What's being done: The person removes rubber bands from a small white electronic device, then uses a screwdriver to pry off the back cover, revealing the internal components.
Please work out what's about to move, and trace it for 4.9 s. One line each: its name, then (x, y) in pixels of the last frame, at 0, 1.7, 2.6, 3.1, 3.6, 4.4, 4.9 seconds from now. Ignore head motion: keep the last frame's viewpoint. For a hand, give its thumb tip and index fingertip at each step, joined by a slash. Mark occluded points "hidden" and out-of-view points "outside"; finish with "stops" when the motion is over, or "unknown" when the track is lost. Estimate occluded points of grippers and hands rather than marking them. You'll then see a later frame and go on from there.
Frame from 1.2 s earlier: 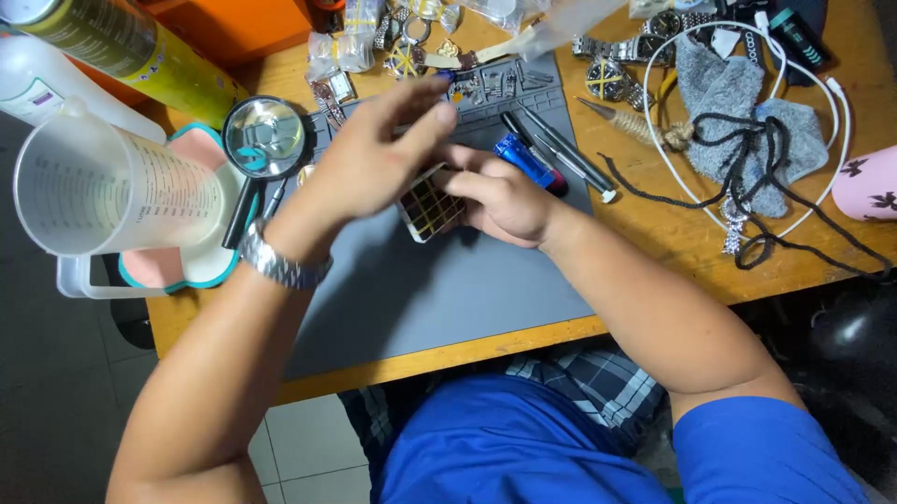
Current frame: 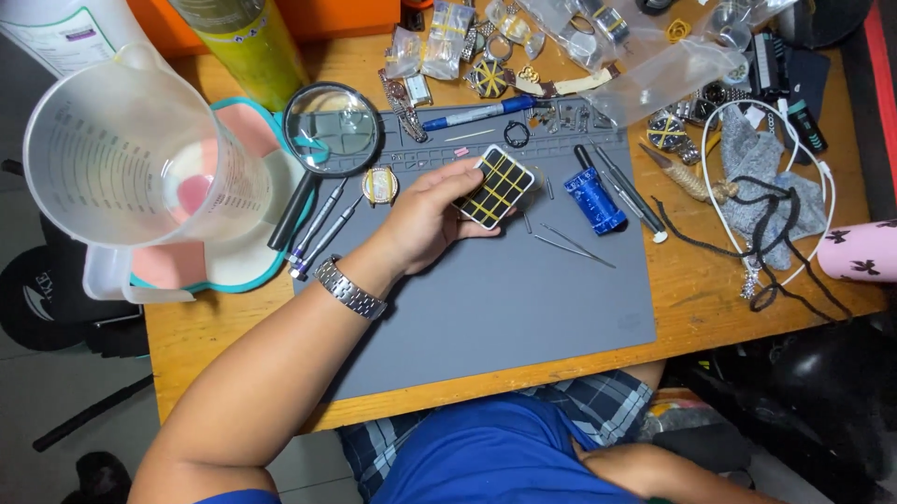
small white electronic device with black face: (493, 186) (488, 193) (494, 190) (509, 202) (513, 209) (509, 204) (503, 200)
yellow rubber band: hidden hidden (499, 211) (511, 213) (515, 224) (515, 211) (516, 203)
left hand: (477, 178)/(500, 167) (476, 183)/(494, 175) (471, 194)/(479, 170) (515, 233)/(506, 165) (517, 238)/(511, 177) (521, 239)/(505, 182) (518, 232)/(498, 176)

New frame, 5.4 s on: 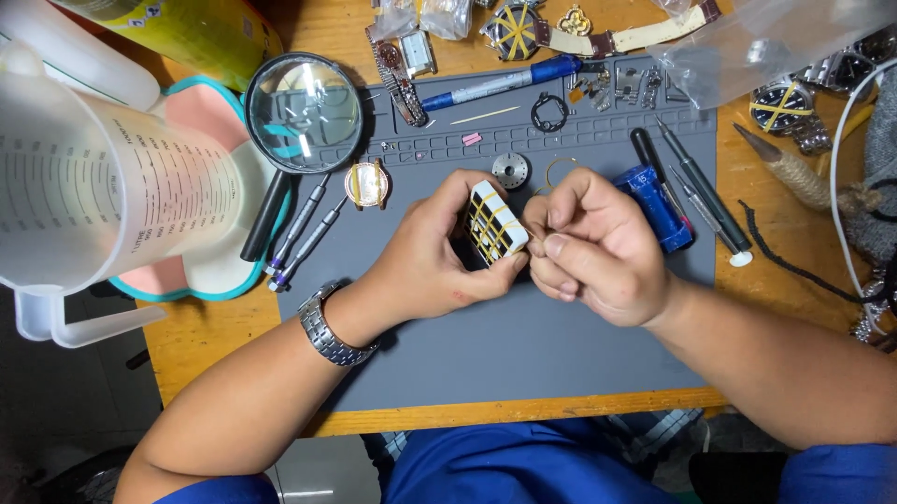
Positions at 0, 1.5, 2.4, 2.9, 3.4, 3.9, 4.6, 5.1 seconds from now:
small white electronic device with black face: (495, 224) (453, 194) (479, 188) (495, 230) (494, 201) (491, 208) (483, 217) (484, 220)
yellow rubber band: (524, 241) (524, 249) (547, 209) hidden hidden hidden hidden hidden
left hand: (515, 260)/(498, 194) (473, 194)/(449, 162) (461, 193)/(473, 152) (501, 224)/(518, 187) (482, 204)/(487, 165) (500, 223)/(489, 180) (500, 228)/(488, 195) (499, 223)/(486, 197)
right hand: (544, 242)/(561, 223) (536, 234)/(534, 235) (559, 176)/(558, 157) (520, 228)/(510, 183) (524, 220)/(513, 176) (525, 195)/(518, 195) (522, 209)/(520, 216) (522, 206)/(518, 214)

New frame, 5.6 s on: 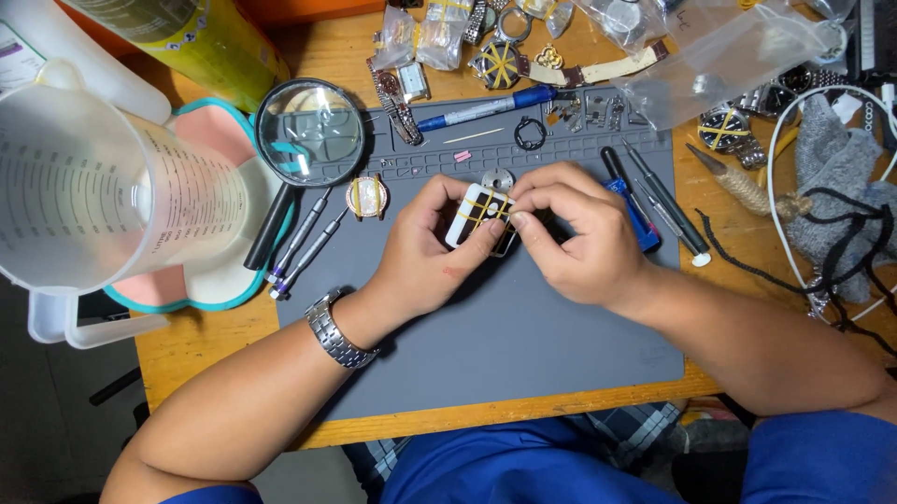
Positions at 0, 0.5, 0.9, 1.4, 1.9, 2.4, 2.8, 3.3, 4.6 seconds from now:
small white electronic device with black face: (482, 220) (486, 222) (484, 227) (471, 215) (466, 215) (476, 236) (469, 233) (488, 253) (458, 201)
yellow rubber band: hidden hidden (500, 228) (496, 215) (493, 227) (506, 219) (516, 213) (525, 243) (534, 198)
left hand: (497, 223)/(483, 204) (497, 220)/(486, 206) (490, 216)/(484, 209) (493, 216)/(493, 190) (490, 215)/(491, 189) (500, 244)/(510, 213) (494, 232)/(508, 190) (507, 266)/(514, 240) (460, 192)/(478, 167)
right hand: (520, 204)/(516, 214) (521, 215)/(518, 224) (523, 211)/(523, 228) (520, 217)/(519, 230) (513, 233)/(525, 251) (530, 209)/(528, 239) (522, 212)/(529, 234) (536, 218)/(576, 241) (554, 176)/(552, 156)

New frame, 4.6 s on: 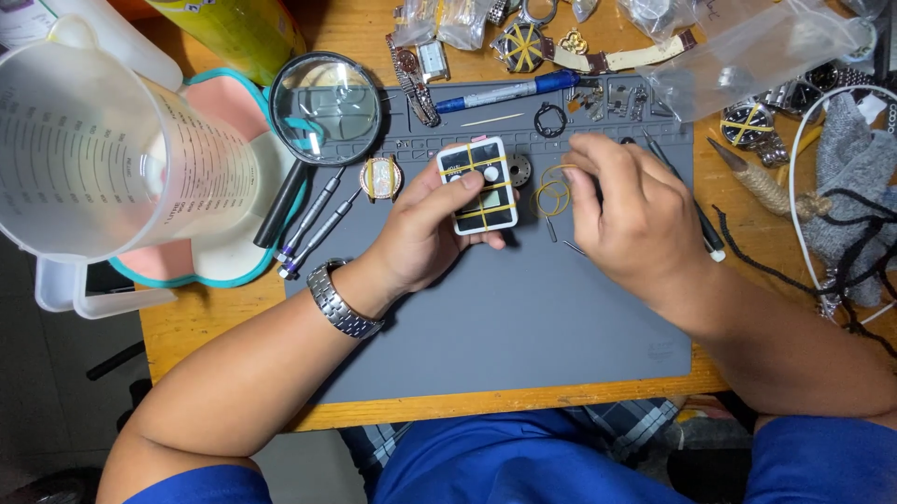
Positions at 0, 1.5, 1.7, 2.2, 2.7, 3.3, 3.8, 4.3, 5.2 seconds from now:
small white electronic device with black face: (476, 185) (521, 193) (520, 199) (503, 201) (504, 208) (500, 204) (495, 194) (493, 189) (514, 185)
yellow rubber band: (475, 179) (532, 199) (531, 202) (525, 208) (544, 201) (548, 187) (542, 187) (544, 183) (574, 195)
yellow rubber band: (484, 211) hidden hidden hidden (518, 230) (514, 225) (514, 213) (511, 211) (533, 179)
left hand: (479, 176)/(498, 151) (520, 235)/(523, 154) (526, 239)/(528, 154) (524, 219)/(530, 172) (523, 212)/(532, 179) (522, 207)/(533, 192) (513, 196)/(522, 180) (505, 186)/(519, 163) (500, 204)/(498, 171)
right hand: (576, 163)/(577, 142) (555, 191)/(568, 214) (551, 200)/(573, 226) (542, 207)/(573, 236) (556, 195)/(568, 190) (553, 184)/(548, 156) (557, 189)/(550, 139) (569, 173)/(566, 154) (544, 191)/(564, 172)

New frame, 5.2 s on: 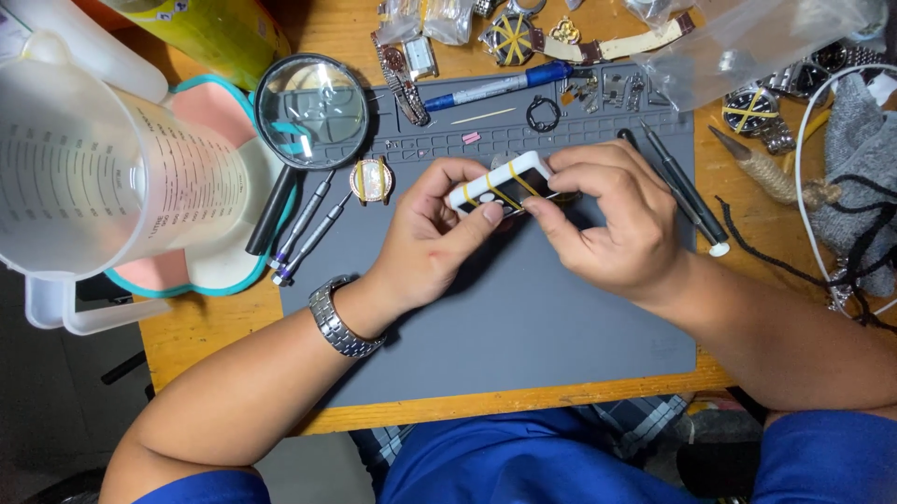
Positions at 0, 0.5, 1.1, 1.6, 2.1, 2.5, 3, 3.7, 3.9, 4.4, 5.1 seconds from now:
small white electronic device with black face: (500, 188) (515, 199) (516, 213) (488, 216) (468, 201) (505, 256) (485, 236) (490, 207) (491, 190) (511, 181) (491, 190)
yellow rubber band: (521, 179) (511, 181) (517, 197) (504, 200) (496, 196) (531, 229) (529, 239) (540, 186) (543, 197) hidden hidden
yellow rubber band: hidden hidden hidden hidden hidden hidden hidden (474, 238) (482, 221) (505, 210) (512, 204)
left hand: (489, 206)/(486, 173) (523, 244)/(516, 154) (520, 251)/(517, 169) (499, 204)/(501, 174) (481, 198)/(481, 168) (524, 259)/(535, 235) (503, 231)/(517, 204) (477, 195)/(505, 177) (472, 195)/(501, 158) (481, 198)/(502, 150) (489, 214)/(480, 161)
right hand: (529, 194)/(550, 174) (536, 181)/(528, 170) (543, 193)/(543, 190) (528, 199)/(530, 207) (540, 247)/(555, 254) (555, 195)/(563, 243) (546, 239)/(545, 256) (556, 174)/(568, 184) (563, 187)/(571, 185) (524, 198)/(536, 172) (530, 211)/(531, 188)

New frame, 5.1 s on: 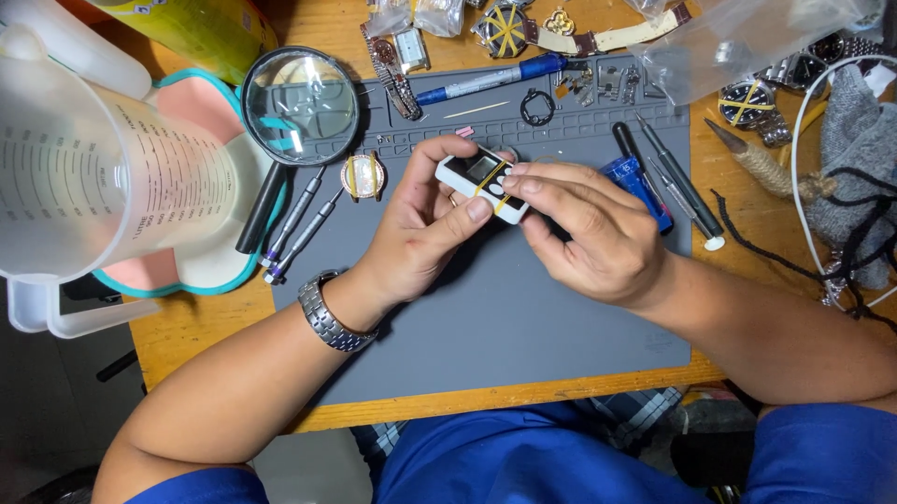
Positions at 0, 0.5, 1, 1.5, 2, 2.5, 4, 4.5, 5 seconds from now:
small white electronic device with black face: (484, 186) (487, 198) (486, 199) (501, 207) (492, 223) (490, 223) (483, 217) stops
yellow rubber band: (505, 200) (512, 193) (488, 181) (496, 204) (494, 213) (504, 218) (500, 201) stops
left hand: (481, 210)/(472, 156) (484, 204)/(486, 169) (500, 209)/(492, 163) (512, 242)/(506, 167) (504, 231)/(519, 187) (502, 226)/(505, 216) (477, 213)/(498, 223) (489, 208)/(498, 214) (492, 205)/(501, 214)
right hand: (523, 207)/(523, 184) (522, 208)/(519, 209) (529, 186)/(521, 180) (522, 187)/(517, 183) (525, 210)/(526, 209) (537, 212)/(540, 225) (535, 200)/(533, 191) (511, 217)/(524, 198) (512, 217)/(520, 202)

